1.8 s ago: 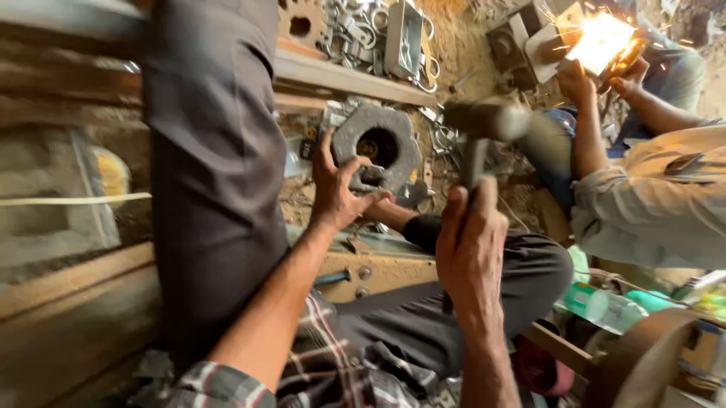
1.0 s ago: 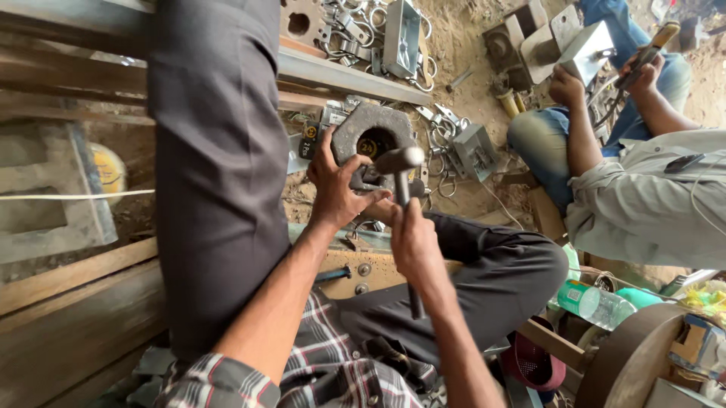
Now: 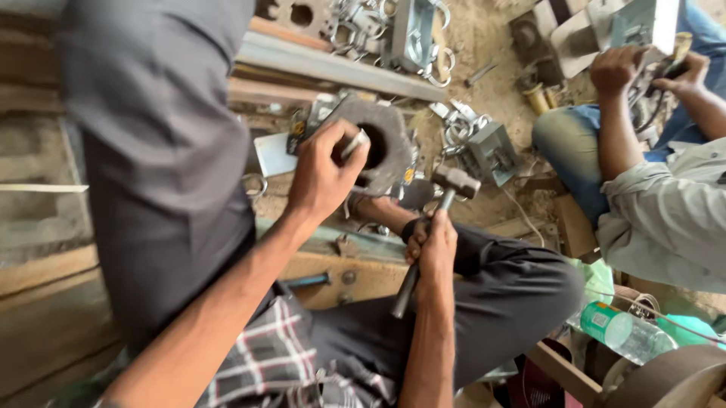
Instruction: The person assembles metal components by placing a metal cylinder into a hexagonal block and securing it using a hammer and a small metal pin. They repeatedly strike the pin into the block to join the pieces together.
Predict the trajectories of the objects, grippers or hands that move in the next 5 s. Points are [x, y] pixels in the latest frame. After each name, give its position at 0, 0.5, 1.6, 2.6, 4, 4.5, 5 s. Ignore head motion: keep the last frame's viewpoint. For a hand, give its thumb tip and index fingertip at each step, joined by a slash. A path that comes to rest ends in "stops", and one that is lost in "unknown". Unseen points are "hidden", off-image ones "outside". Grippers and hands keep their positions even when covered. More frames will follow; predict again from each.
steel hammer: [442, 207] [435, 192] [436, 194] [432, 185] [419, 228] [414, 248] [431, 258]
dark steel punch with flared head: [306, 280] [306, 280] [360, 181] [380, 174] [371, 181] [369, 182] [367, 177]
left hand: [365, 145]/[357, 141] [364, 193]/[362, 171] [356, 192]/[358, 174] [377, 188]/[379, 170] [373, 190]/[373, 173] stops
right hand: [440, 212]/[426, 218] [433, 199]/[417, 206] [434, 198]/[415, 205] [425, 196]/[409, 204] [409, 240]/[415, 239] [402, 253]/[409, 253] [405, 253]/[413, 254]

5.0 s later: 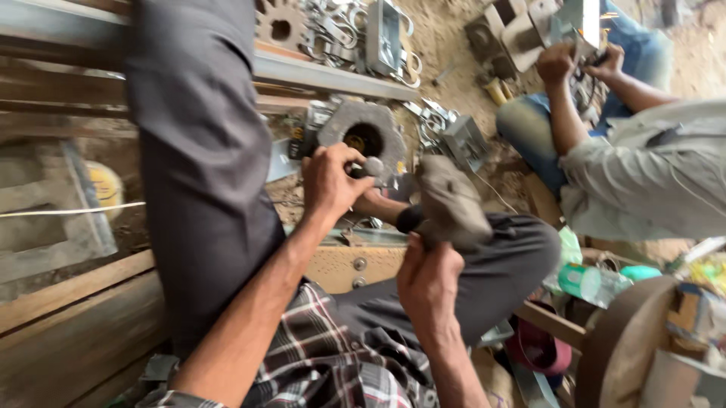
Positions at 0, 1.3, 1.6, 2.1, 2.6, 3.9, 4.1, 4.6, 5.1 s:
steel hammer: [437, 232] [409, 203] [409, 197] [628, 270] [403, 204] [430, 187] [441, 189] [440, 192] [436, 199]
dark steel punch with flared head: [364, 169] [362, 172] [361, 171] [365, 177] [361, 170] [346, 155] [344, 161] [347, 273] [338, 286]
left hand: [370, 179]/[362, 166] [373, 183]/[368, 164] [373, 184]/[368, 164] [371, 186]/[364, 167] [372, 179]/[362, 165] [353, 160]/[347, 148] [347, 150]/[330, 131] [346, 290]/[356, 263] [360, 189]/[360, 166]
right hand: [413, 231]/[419, 231] [403, 222]/[408, 229] [406, 225]/[420, 208] [501, 259]/[488, 267] [398, 224]/[405, 230] [425, 208]/[415, 221] [436, 201]/[421, 208] [435, 205]/[419, 212] [431, 206]/[414, 213]

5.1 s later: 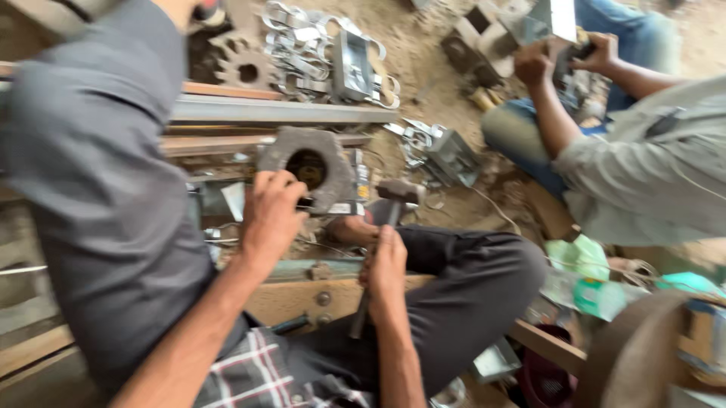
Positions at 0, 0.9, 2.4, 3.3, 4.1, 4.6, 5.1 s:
steel hammer: [392, 215] [373, 207] [344, 168] [505, 160] [481, 149] [486, 153] [472, 147]
small bent metal bracket: [304, 203] [281, 176] [297, 198] [285, 192] [295, 171] [298, 181] [298, 182]
left hand: [307, 212]/[303, 187] [277, 195]/[293, 183] [290, 208]/[231, 130] [289, 208]/[289, 187] [297, 186]/[294, 155] [294, 189]/[298, 168] [294, 188]/[298, 174]
right hand: [386, 224]/[370, 233] [369, 222]/[355, 230] [346, 189]/[360, 196] [502, 172]/[473, 170] [480, 157]/[455, 164] [485, 162]/[461, 171] [470, 159]/[445, 171]

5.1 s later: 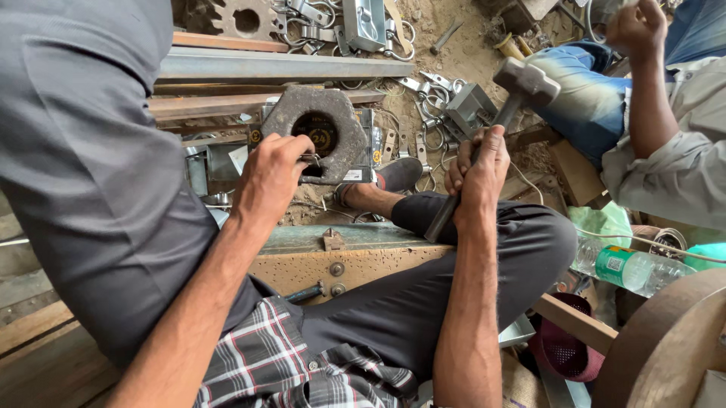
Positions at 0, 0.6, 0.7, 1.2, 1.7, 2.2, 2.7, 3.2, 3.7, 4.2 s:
steel hammer: [504, 117] [400, 147] [370, 165] [375, 165] [398, 160] [430, 159] [419, 143] [397, 185] [380, 175] [380, 175]
small bent metal bracket: [311, 160] [312, 169] [307, 163] [308, 167] [308, 167] [308, 167] [308, 167] [315, 160] [294, 85] [314, 96]
left hand: [307, 166]/[310, 151] [324, 189]/[312, 157] [324, 188]/[312, 155] [326, 194]/[316, 160] [331, 193]/[318, 162] [323, 194]/[308, 161] [324, 188]/[313, 154] [315, 166]/[317, 150] [298, 100]/[296, 81] [304, 130]/[312, 90]
right hand: [501, 131]/[472, 144] [397, 169]/[396, 190] [374, 187]/[377, 204] [363, 186]/[372, 196] [387, 191]/[392, 199] [391, 189]/[390, 201] [389, 177]/[389, 188] [390, 194]/[383, 208] [376, 189]/[368, 198] [374, 189]/[364, 195]

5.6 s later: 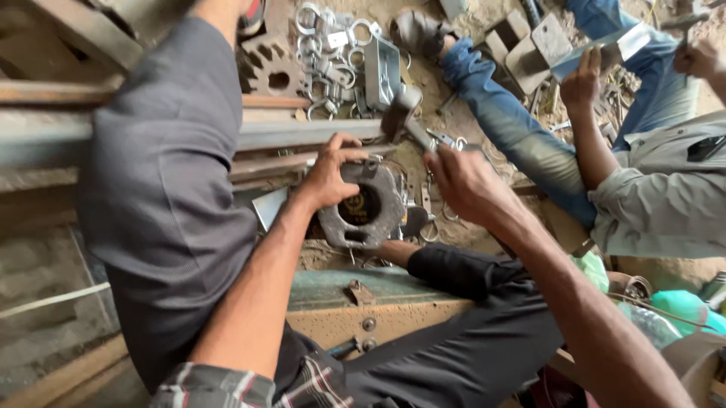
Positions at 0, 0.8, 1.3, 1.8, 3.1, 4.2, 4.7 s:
steel hammer: [420, 136] [449, 102] [474, 87] [474, 95] [407, 186] [395, 218] [398, 212]
small bent metal bracket: [370, 163] [376, 158] [372, 161] [374, 158] [366, 163] [357, 164] [352, 161]
left hand: [355, 183]/[367, 157] [359, 187]/[369, 154] [357, 188]/[365, 155] [355, 190]/[368, 164] [351, 187]/[361, 156] [345, 184]/[348, 158] [344, 183]/[344, 156]
right hand: [423, 166]/[436, 169] [463, 129]/[464, 151] [469, 128]/[468, 107] [469, 141]/[481, 134] [410, 206]/[404, 225] [387, 231]/[401, 230] [390, 230]/[401, 232]

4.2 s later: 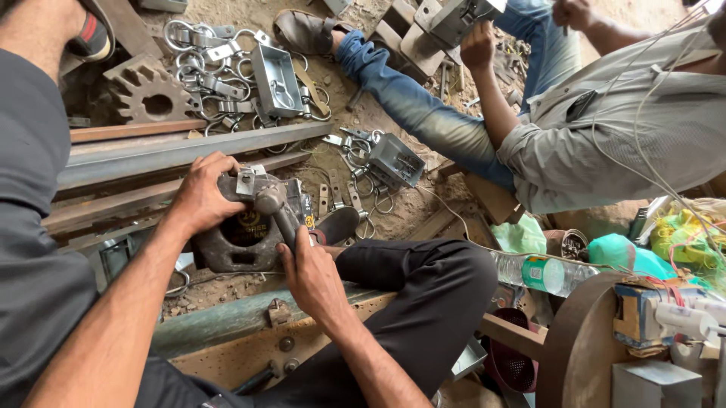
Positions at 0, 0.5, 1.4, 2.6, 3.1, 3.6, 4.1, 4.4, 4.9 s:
steel hammer: [288, 229] [288, 222] [289, 217] [285, 224] [285, 222] [283, 226] [285, 222] [303, 226] [303, 157]
small bent metal bracket: [247, 180] [242, 178] [243, 177] [241, 181] [240, 180] [240, 185] [242, 179] [262, 180] [264, 176]
left hand: [240, 204]/[236, 176] [239, 203]/[232, 175] [239, 203]/[233, 176] [239, 204]/[232, 177] [239, 205]/[232, 175] [238, 207]/[231, 178] [240, 206]/[233, 179] [253, 199]/[247, 169] [261, 207]/[254, 176]
right hand: [281, 245]/[299, 241] [282, 243]/[298, 242] [283, 241]/[300, 238] [280, 242]/[296, 239] [281, 242]/[296, 243] [279, 247]/[295, 232] [281, 245]/[296, 237] [292, 239]/[305, 229] [315, 184]/[309, 139]

